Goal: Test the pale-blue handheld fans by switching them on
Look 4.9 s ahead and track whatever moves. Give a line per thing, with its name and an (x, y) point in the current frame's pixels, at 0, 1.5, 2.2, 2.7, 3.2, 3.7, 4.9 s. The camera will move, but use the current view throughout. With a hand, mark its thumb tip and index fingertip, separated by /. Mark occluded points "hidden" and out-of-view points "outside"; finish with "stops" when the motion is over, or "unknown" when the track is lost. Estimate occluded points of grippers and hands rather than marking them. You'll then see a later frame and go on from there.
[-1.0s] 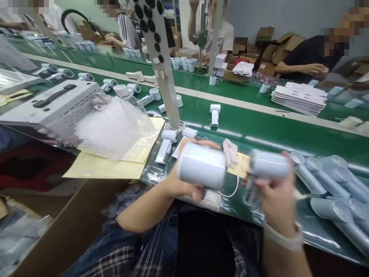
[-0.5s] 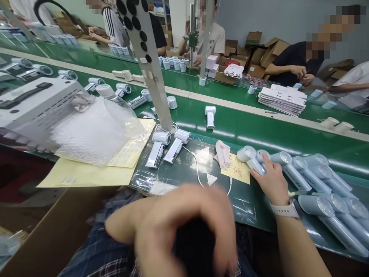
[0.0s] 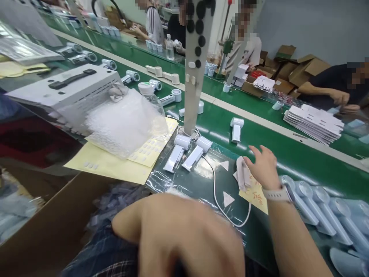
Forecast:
pale-blue handheld fan: (196, 154) (218, 182) (200, 181) (201, 183) (206, 189) (214, 183) (222, 186)
pale-blue handheld fan: (236, 129) (233, 171) (219, 167) (222, 172) (226, 172) (253, 188) (250, 198)
white charging cable: (225, 215) (217, 248) (198, 252) (211, 254) (215, 245) (205, 165) (205, 165)
left hand: outside/(229, 221) (204, 179)/(225, 183) (177, 176)/(208, 183) (179, 172)/(207, 185) (181, 192)/(215, 193) (219, 193)/(225, 187) (230, 205)/(226, 192)
right hand: (245, 155)/(249, 147) (223, 225)/(215, 220) (210, 217)/(206, 223) (222, 218)/(217, 231) (225, 213)/(220, 223) (243, 216)/(245, 192) (247, 215)/(246, 197)

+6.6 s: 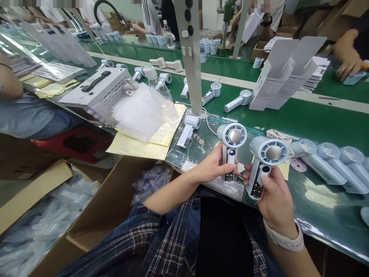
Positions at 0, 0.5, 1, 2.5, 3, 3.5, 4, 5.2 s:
pale-blue handheld fan: (231, 148) (232, 150) (232, 150) (243, 160) (243, 165) (249, 168) (241, 180) (174, 137)
pale-blue handheld fan: (265, 164) (264, 164) (263, 165) (276, 169) (285, 179) (276, 178) (281, 202) hidden
left hand: (240, 167)/(232, 155) (242, 167)/(232, 156) (239, 170)/(232, 156) (252, 178)/(250, 158) (244, 170)/(245, 157) (249, 180)/(245, 164) (247, 183)/(251, 172) (204, 138)/(202, 116)
right hand: (260, 171)/(258, 161) (259, 171)/(257, 161) (257, 170)/(256, 162) (283, 171)/(265, 164) (299, 184)/(280, 176) (281, 173)/(274, 162) (254, 201)/(277, 184) unknown

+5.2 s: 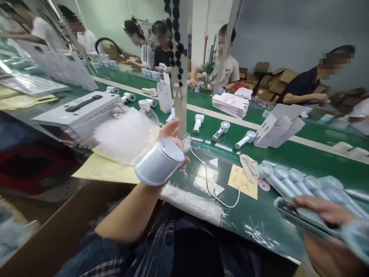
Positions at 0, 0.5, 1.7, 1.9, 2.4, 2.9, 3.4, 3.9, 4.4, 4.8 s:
pale-blue handheld fan: (160, 159) (262, 198) (285, 226) (298, 224) (302, 226) stops
pale-blue handheld fan: hidden (265, 215) (300, 222) (319, 228) (330, 240) (330, 240) (330, 240) (330, 240) hidden hidden
pale-blue handheld fan: (221, 131) (221, 131) (221, 131) (227, 130) (240, 136) (247, 133) (246, 138) (217, 138) (204, 155) (202, 156)
pale-blue handheld fan: (246, 139) (246, 139) (246, 139) (246, 139) (246, 139) (261, 142) (259, 144) (230, 141) (219, 150) (213, 149)
white charging cable: (214, 197) (214, 197) (214, 197) (214, 197) (223, 197) (226, 199) (228, 200) (224, 200) (199, 201) (186, 201)
left hand: (184, 160)/(184, 143) (268, 214)/(256, 171) (248, 168)/(252, 157) (236, 137)/(233, 133) (256, 142)/(247, 139) (256, 147)/(253, 138) (264, 152)/(256, 143) (232, 139)/(233, 140) (185, 147)/(206, 160) (172, 152)/(198, 161)

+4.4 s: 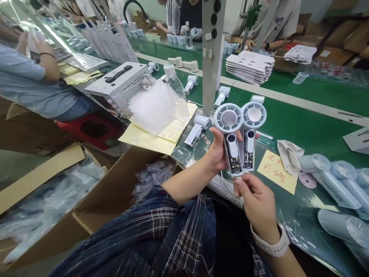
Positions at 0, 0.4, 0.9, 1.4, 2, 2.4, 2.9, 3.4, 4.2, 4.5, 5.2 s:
pale-blue handheld fan: (230, 136) (220, 133) (216, 143) (198, 143) (223, 167) (225, 185) (205, 167) (223, 165) (255, 160) (247, 159) (244, 157)
pale-blue handheld fan: (251, 132) (192, 110) (202, 119) (207, 129) (221, 161) (230, 190) (204, 166) (256, 165) (303, 177) (290, 173) (289, 176)
white charging cable: (227, 186) (215, 185) (214, 185) (223, 136) stops
small white wiping cloth: (290, 155) (290, 155) (290, 155) (289, 150) (269, 159) (248, 177) (229, 134) (238, 136) stops
left hand: (216, 123)/(237, 142) (201, 128)/(228, 142) (193, 142)/(225, 152) (183, 133)/(207, 151) (213, 153)/(227, 177) (225, 171)/(230, 198) (195, 154)/(208, 180) unknown
right hand: (236, 178)/(235, 189) (228, 171)/(228, 185) (236, 168)/(233, 183) (277, 164)/(275, 163) (272, 156)/(270, 161) (235, 179)/(228, 153) (228, 128)/(232, 126) (244, 191)/(247, 176) (274, 192)/(270, 173) (268, 188)/(265, 174) (268, 193)/(269, 177)

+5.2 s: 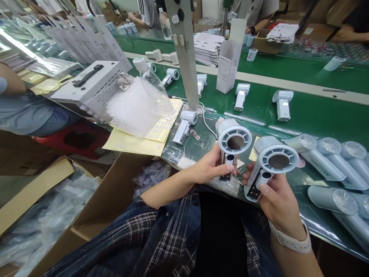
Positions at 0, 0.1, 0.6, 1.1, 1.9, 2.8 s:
pale-blue handheld fan: (231, 148) (230, 147) (229, 147) (240, 158) (246, 160) (246, 165)
pale-blue handheld fan: (269, 165) (269, 164) (268, 165) (268, 171) (291, 179) (280, 178)
left hand: (238, 168)/(234, 156) (237, 168)/(232, 155) (238, 163)/(230, 150) (236, 160)/(232, 154) (242, 161)/(249, 160) (245, 177)/(235, 158)
right hand: (258, 180)/(258, 164) (258, 182)/(259, 163) (258, 174)/(259, 162) (276, 168)/(257, 160) (305, 177)/(276, 172) (286, 172)/(274, 162)

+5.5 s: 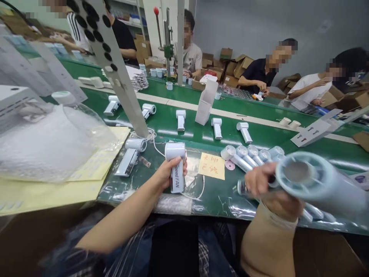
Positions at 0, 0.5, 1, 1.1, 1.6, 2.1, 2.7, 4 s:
pale-blue handheld fan: (176, 165) (200, 165) (300, 158) (296, 160) hidden hidden hidden hidden
pale-blue handheld fan: (306, 185) (207, 181) (307, 163) hidden hidden hidden hidden hidden
pale-blue handheld fan: (244, 131) (244, 131) (244, 131) (244, 131) (240, 129) (216, 133) (74, 187) (95, 181)
pale-blue handheld fan: (217, 127) (217, 127) (217, 127) (217, 127) (217, 127) (221, 141) (150, 178) (121, 181)
white charging cable: (197, 197) (197, 197) (197, 197) (197, 197) (197, 197) (197, 197) (189, 211) (159, 224)
left hand: (181, 161)/(185, 163) (204, 179)/(200, 148) (200, 163)/(199, 153) (201, 164)/(200, 155) (198, 165)/(198, 156) (198, 165)/(206, 161) (140, 180)/(172, 172) (92, 186)/(150, 183)
right hand: (271, 181)/(258, 160) (194, 197)/(212, 152) (291, 155)/(296, 149) unknown

